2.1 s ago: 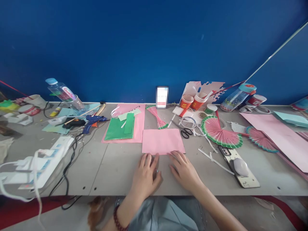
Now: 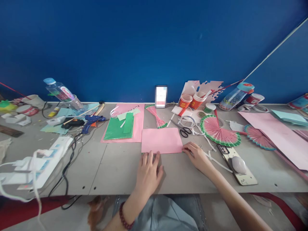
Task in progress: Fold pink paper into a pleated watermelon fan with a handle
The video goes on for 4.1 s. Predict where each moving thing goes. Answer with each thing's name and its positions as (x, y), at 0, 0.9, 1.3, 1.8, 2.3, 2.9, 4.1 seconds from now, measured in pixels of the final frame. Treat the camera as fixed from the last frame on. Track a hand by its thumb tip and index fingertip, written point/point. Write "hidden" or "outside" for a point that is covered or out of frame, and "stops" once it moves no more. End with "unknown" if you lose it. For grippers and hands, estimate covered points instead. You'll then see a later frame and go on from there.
pink paper sheet with green edges: (162, 141) (162, 141) (162, 141) (162, 141) (162, 140) (161, 143) (161, 161)
left hand: (159, 165)/(160, 153) (171, 171)/(171, 157) (171, 172)/(171, 157) (167, 167)/(171, 155) (161, 153)/(163, 153) (156, 150)/(162, 152) (160, 145)/(152, 151)
right hand: (185, 149)/(183, 151) (181, 163)/(176, 154) (181, 162)/(176, 154) (181, 162)/(176, 154) (181, 156)/(176, 150) (166, 156)/(166, 158) (169, 131)/(170, 136)

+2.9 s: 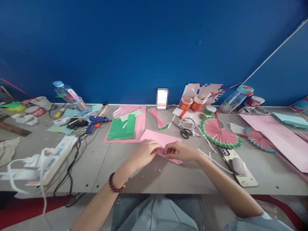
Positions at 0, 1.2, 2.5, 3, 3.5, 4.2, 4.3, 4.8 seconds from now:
pink paper sheet with green edges: (162, 143) (162, 161) (160, 144) (161, 145) (164, 152) (164, 155) (163, 155) (161, 150)
left hand: (157, 150)/(162, 152) (161, 145)/(153, 151) (147, 132)/(143, 133) (148, 134)/(144, 136) (152, 138)/(149, 140) (153, 138)/(149, 140) (151, 138)/(148, 139) (149, 137)/(146, 137)
right hand: (166, 156)/(167, 158) (170, 132)/(171, 137) (178, 129)/(177, 130) (178, 128)/(178, 132) (174, 133)/(170, 132) (172, 139)/(171, 142) (172, 138)/(171, 141) (175, 135)/(175, 139)

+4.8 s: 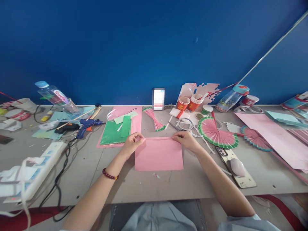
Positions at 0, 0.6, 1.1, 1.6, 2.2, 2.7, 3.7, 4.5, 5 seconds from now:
pink paper sheet with green edges: (159, 154) (157, 175) (158, 174) (158, 172) (157, 173) (159, 176) (158, 173) (161, 171) (162, 168)
left hand: (145, 140)/(142, 141) (154, 152)/(154, 159) (156, 153)/(154, 159) (155, 153)/(152, 158) (154, 154)/(153, 157) (155, 156)/(153, 162) (152, 153)/(152, 155) (155, 151)/(152, 156) (154, 150)/(152, 153)
right hand: (172, 137)/(173, 141) (165, 147)/(166, 150) (164, 146)/(165, 149) (165, 145)/(166, 149) (164, 144)/(165, 148) (159, 151)/(160, 154) (161, 146)/(161, 150) (159, 147)/(160, 150) (160, 146)/(159, 148)

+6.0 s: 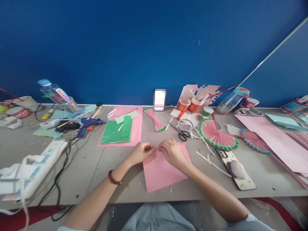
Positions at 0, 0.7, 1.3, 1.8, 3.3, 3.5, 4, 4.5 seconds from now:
pink paper sheet with green edges: (165, 167) (160, 159) (158, 157) (157, 159) (155, 178) (156, 178) (153, 184) (152, 184)
left hand: (155, 150)/(154, 153) (149, 143)/(148, 145) (146, 141)/(146, 144) (145, 142)/(144, 145) (160, 152)/(151, 158) (159, 151)/(155, 159) (158, 150)/(152, 157) (159, 152)/(152, 159)
right hand: (160, 147)/(160, 152) (174, 137)/(175, 142) (173, 138)/(173, 142) (173, 138)/(175, 144) (163, 142)/(165, 148) (163, 142)/(165, 147) (159, 148)/(159, 151) (159, 149)/(160, 152)

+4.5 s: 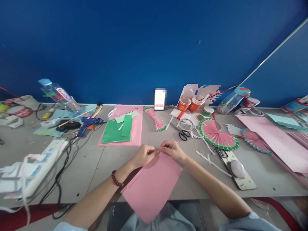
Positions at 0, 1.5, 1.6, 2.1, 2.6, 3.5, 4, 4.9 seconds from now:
pink paper sheet with green edges: (152, 184) (154, 181) (155, 179) (156, 173) (160, 163) (162, 163) (164, 164) (169, 164)
left hand: (159, 151)/(152, 158) (160, 151)/(153, 158) (160, 151)/(154, 159) (159, 151)/(156, 157) (155, 149)/(152, 155) (152, 146)/(151, 148) (152, 145)/(150, 150) (156, 145)/(154, 143)
right hand: (159, 148)/(160, 151) (160, 146)/(160, 149) (161, 144)/(161, 148) (165, 140)/(165, 143) (170, 135)/(170, 138) (168, 139)/(165, 136) (165, 141)/(164, 145) (162, 144)/(160, 147)

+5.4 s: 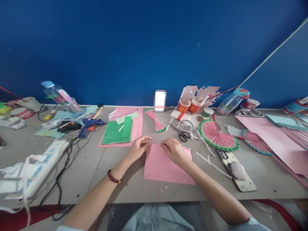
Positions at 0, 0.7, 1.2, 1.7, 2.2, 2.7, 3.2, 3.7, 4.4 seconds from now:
pink paper sheet with green edges: (168, 164) (168, 164) (168, 164) (166, 156) (163, 153) (165, 142) (163, 148) (156, 157) (158, 154)
left hand: (152, 144)/(152, 141) (150, 141)/(153, 140) (152, 143)/(154, 140) (148, 140)/(151, 139) (145, 137)/(147, 136) (142, 137)/(144, 136) (158, 158)/(156, 156) (146, 153)/(150, 151) (140, 145)/(140, 142)
right hand: (163, 144)/(161, 147) (162, 145)/(159, 147) (163, 144)/(161, 146) (176, 137)/(172, 139) (181, 138)/(178, 139) (187, 131)/(183, 131) (162, 174)/(154, 172) (171, 139)/(163, 134) (173, 135)/(172, 136)

